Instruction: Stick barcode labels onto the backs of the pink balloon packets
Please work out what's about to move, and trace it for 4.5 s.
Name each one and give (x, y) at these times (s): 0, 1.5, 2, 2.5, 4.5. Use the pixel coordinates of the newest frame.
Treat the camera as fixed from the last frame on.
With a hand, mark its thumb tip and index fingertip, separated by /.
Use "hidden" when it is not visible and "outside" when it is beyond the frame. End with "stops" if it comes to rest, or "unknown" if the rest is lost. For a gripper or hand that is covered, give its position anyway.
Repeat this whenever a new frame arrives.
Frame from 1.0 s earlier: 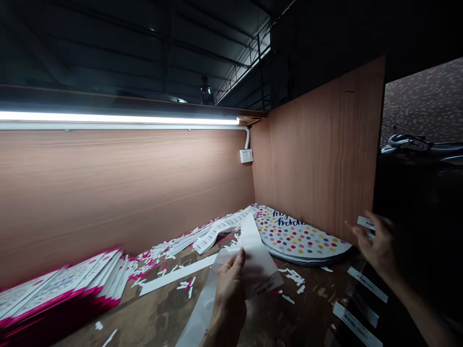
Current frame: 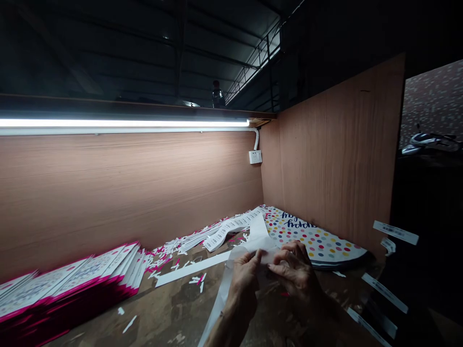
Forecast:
long barcode label backing strip: (253, 251) (255, 216) (270, 243) (270, 243) hidden
white barcode label: (266, 270) hidden outside outside outside
small bunch of pink balloon packets: hidden hidden (113, 273) (113, 273) (106, 279)
left hand: (265, 249)/(267, 254) (278, 195)/(269, 198) (238, 324)/(242, 301) outside (81, 315)/(63, 300)

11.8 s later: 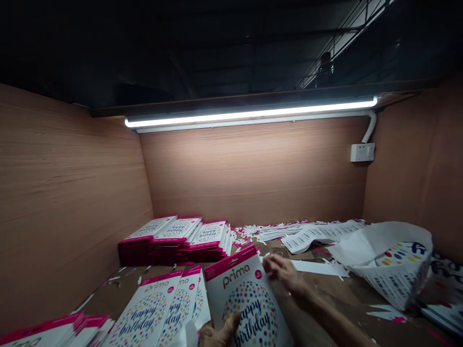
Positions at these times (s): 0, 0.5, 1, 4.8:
long white paper strip: (315, 267) (306, 274) (297, 263) outside
right hand: (267, 259)/(264, 264) (263, 260)/(268, 260) (276, 259)/(276, 264) (279, 308)/(276, 311)

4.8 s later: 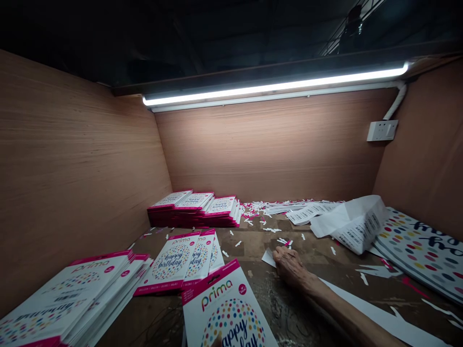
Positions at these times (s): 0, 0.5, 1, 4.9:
pink birthday balloon packet: hidden hidden (232, 331) (299, 325)
long white paper strip: (344, 299) (309, 255) stops
short white paper piece: hidden (283, 218) (257, 316) hidden
right hand: (278, 261)/(275, 263) (293, 220)/(286, 219) (261, 302)/(264, 310) (317, 308)/(307, 324)

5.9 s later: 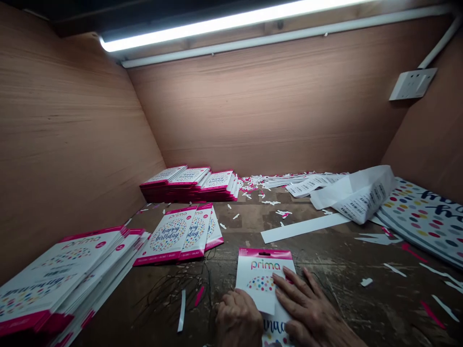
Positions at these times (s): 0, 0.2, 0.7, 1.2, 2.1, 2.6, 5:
left hand: (242, 308)/(238, 290) (242, 305)/(238, 292) (253, 324)/(246, 302) (247, 325)/(256, 300) (255, 331)/(261, 306) (256, 331)/(262, 309) (269, 343)/(270, 316)
right hand: (286, 324)/(276, 295) (283, 334)/(272, 294) (279, 337)/(272, 294) (279, 337)/(271, 295) outside/(270, 300) (297, 344)/(283, 307) outside

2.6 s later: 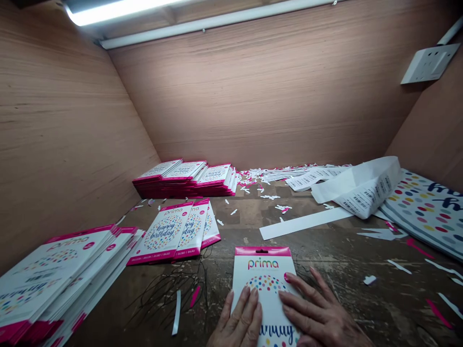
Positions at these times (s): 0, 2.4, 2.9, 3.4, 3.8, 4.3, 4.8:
white barcode label: hidden outside outside outside (277, 301) (278, 301) (275, 305)
pink birthday balloon packet: (266, 296) (266, 296) (266, 296) outside (273, 316) (272, 311) (272, 311)
left hand: (254, 332)/(260, 309) outside/(268, 317) unknown
right hand: (297, 346)/(282, 308) outside outside outside (283, 296)/(299, 302) (284, 303)/(295, 309) (285, 302)/(293, 311)

